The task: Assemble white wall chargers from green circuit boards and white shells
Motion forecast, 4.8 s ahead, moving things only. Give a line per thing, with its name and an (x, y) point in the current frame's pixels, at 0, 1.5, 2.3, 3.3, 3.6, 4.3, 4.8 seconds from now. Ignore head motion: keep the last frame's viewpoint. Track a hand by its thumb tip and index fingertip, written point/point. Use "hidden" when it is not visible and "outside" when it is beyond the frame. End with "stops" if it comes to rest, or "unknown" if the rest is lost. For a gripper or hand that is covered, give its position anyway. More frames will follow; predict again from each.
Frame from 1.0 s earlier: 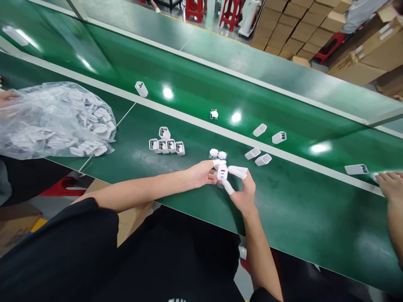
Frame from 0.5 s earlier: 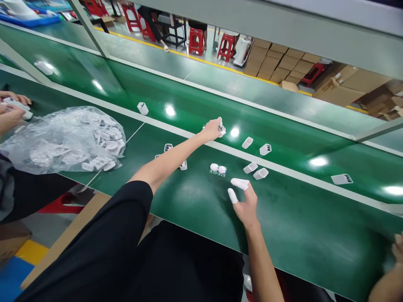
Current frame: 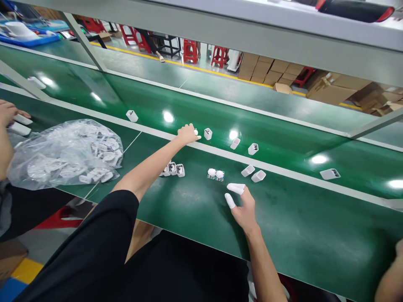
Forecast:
green circuit board: (195, 133) (258, 141) (312, 155) (269, 140) (265, 142) stops
white charger shell: (235, 143) (209, 135) (232, 156) (237, 153) stops
left hand: (200, 137)/(193, 129) (213, 139)/(212, 130) (243, 165)/(233, 147) (246, 165)/(249, 142) (243, 164)/(250, 142) (244, 165)/(252, 141) (244, 164)/(255, 140)
right hand: (228, 194)/(228, 188) (255, 134)/(246, 136) (266, 173)/(287, 148) (243, 167)/(268, 143) (240, 169)/(267, 145) (240, 169)/(260, 148) (239, 170)/(262, 147)

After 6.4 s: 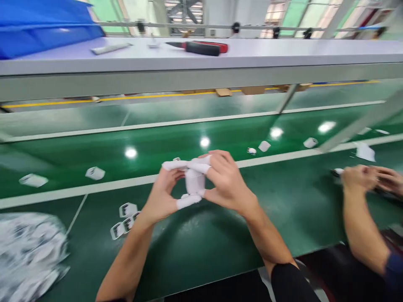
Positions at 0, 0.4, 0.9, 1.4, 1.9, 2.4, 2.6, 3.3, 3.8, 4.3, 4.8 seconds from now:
white charger shell: hidden (139, 192) (131, 197) (92, 234) (92, 221) hidden hidden (163, 175) (174, 163) (170, 162) (170, 162)
green circuit board: (252, 151) (252, 151) (252, 151) (252, 151) (252, 151) (252, 151) (252, 151) (252, 151) (252, 151) (192, 158) (195, 152)
white charger shell: (264, 146) (264, 146) (264, 146) (264, 146) (264, 146) (264, 146) (264, 146) (264, 146) (264, 146) (264, 146) (197, 158)
left hand: (200, 201)/(185, 164) (197, 202)/(181, 165) (196, 202)/(179, 165) (196, 198)/(189, 170) (188, 182)/(184, 169) (176, 169)/(175, 157) (177, 169)/(176, 157) (178, 165)/(173, 159) (183, 163)/(178, 158) (187, 158)/(187, 153) (193, 157)/(192, 154)
right hand: (205, 182)/(192, 175) (204, 180)/(183, 175) (201, 180)/(178, 172) (192, 191)/(191, 158) (191, 182)/(194, 153) (172, 182)/(179, 163) (173, 183)/(179, 165) (210, 143)/(212, 141) (213, 150)/(216, 147) (213, 148)/(215, 145) (215, 147)/(217, 144)

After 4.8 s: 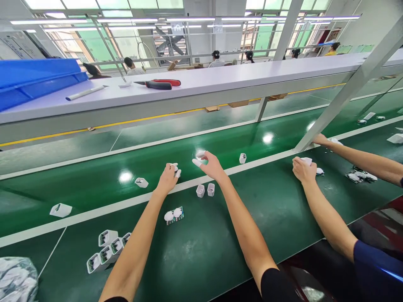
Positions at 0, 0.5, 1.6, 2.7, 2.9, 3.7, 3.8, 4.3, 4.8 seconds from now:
green circuit board: (174, 168) (173, 166) hidden (81, 221) (102, 211) hidden hidden (147, 181) (157, 177)
white charger shell: (178, 174) (176, 175) (41, 235) (91, 227) (80, 224) (177, 190) (175, 195) (152, 198) (138, 197)
left hand: (178, 173)/(178, 169) (177, 175)/(176, 162) (157, 179)/(168, 173) (168, 187)/(181, 189) (161, 181)/(180, 182) (169, 196)/(166, 178) (179, 195)/(168, 183) (172, 189)/(174, 193) (168, 192)/(181, 179)
right hand: (193, 161)/(196, 158) (181, 173)/(181, 164) (165, 197)/(164, 178) (176, 201)/(154, 189) (174, 199)/(169, 184) (172, 192)/(181, 171) (166, 194)/(179, 175) (170, 202)/(175, 180) (184, 188)/(187, 165)

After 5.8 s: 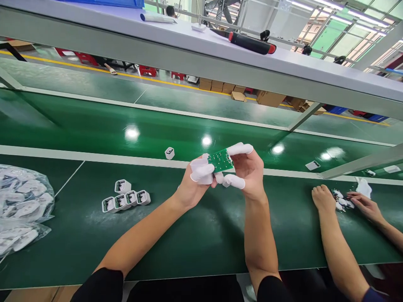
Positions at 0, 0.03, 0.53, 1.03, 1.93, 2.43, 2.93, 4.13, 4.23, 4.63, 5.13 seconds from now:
green circuit board: (220, 161) (222, 163) (248, 166) (241, 168) (223, 174) (213, 177) (212, 177) (207, 162) (205, 155) hidden hidden
white charger shell: (201, 170) (202, 171) (207, 168) (183, 156) (175, 166) (173, 166) (173, 166) (190, 163) (192, 161) (206, 162) (215, 160)
left hand: (217, 165)/(216, 172) (218, 166)/(216, 172) (221, 186)/(225, 163) (212, 163)/(189, 150) (222, 182)/(210, 146) (216, 181)/(210, 147) (218, 183)/(212, 147) (220, 173)/(213, 147) (215, 167)/(212, 149) (207, 157)/(211, 159) (216, 165)/(212, 158)
right hand: (219, 182)/(229, 159) (220, 182)/(228, 158) (244, 182)/(252, 154) (235, 183)/(248, 156) unknown

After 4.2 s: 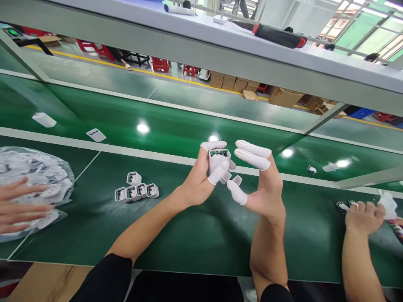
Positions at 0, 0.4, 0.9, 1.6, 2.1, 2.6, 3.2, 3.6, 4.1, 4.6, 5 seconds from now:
white charger shell: (219, 160) (230, 162) (241, 161) (220, 152) hidden hidden (158, 143) stops
white charger shell: (226, 179) (226, 179) (226, 179) (226, 179) (226, 179) (223, 179) (202, 165) (199, 160) (187, 146) (190, 148) (189, 152)
green circuit board: (198, 188) (198, 188) (198, 188) (198, 188) (198, 188) (198, 188) (198, 188) (198, 188) (204, 184) (206, 178) (233, 161)
left hand: (229, 167)/(227, 148) (221, 156)/(224, 158) (230, 165)/(224, 158) (214, 143)/(206, 133) (214, 144)/(208, 136) (209, 154)/(212, 149) (207, 168)/(209, 161) (205, 166)/(208, 157) (196, 151)/(200, 133) (197, 154)/(204, 136) (200, 159)/(208, 145)
right hand: (226, 182)/(236, 153) (230, 173)/(236, 145) (238, 163)/(240, 145) (223, 152)/(219, 146) (218, 156)/(213, 156) (224, 179)/(226, 171) (209, 172)/(217, 155) (208, 163)/(212, 157) (206, 192)/(198, 181) (207, 184)/(204, 177) (236, 161)/(230, 151)

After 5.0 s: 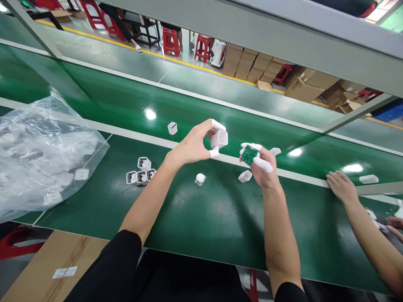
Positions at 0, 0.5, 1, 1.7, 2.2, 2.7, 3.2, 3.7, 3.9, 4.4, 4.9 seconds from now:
white charger shell: (219, 139) (257, 160) (260, 159) (265, 161) (266, 162) (274, 168) (267, 163) (248, 161) (241, 155) (224, 139) (216, 142)
green circuit board: (249, 155) (250, 161) (252, 170) (254, 169) (251, 158) (252, 159) (250, 155) (248, 153) hidden hidden hidden
left hand: (213, 150)/(224, 136) (225, 168)/(247, 157) (229, 168)/(252, 159) (227, 167)/(251, 161) (233, 174)/(247, 154) (243, 176)/(251, 158) (242, 174)/(249, 151) (243, 168)/(247, 153) (242, 151)/(239, 142) (221, 131)/(217, 134) (222, 140)/(216, 137)

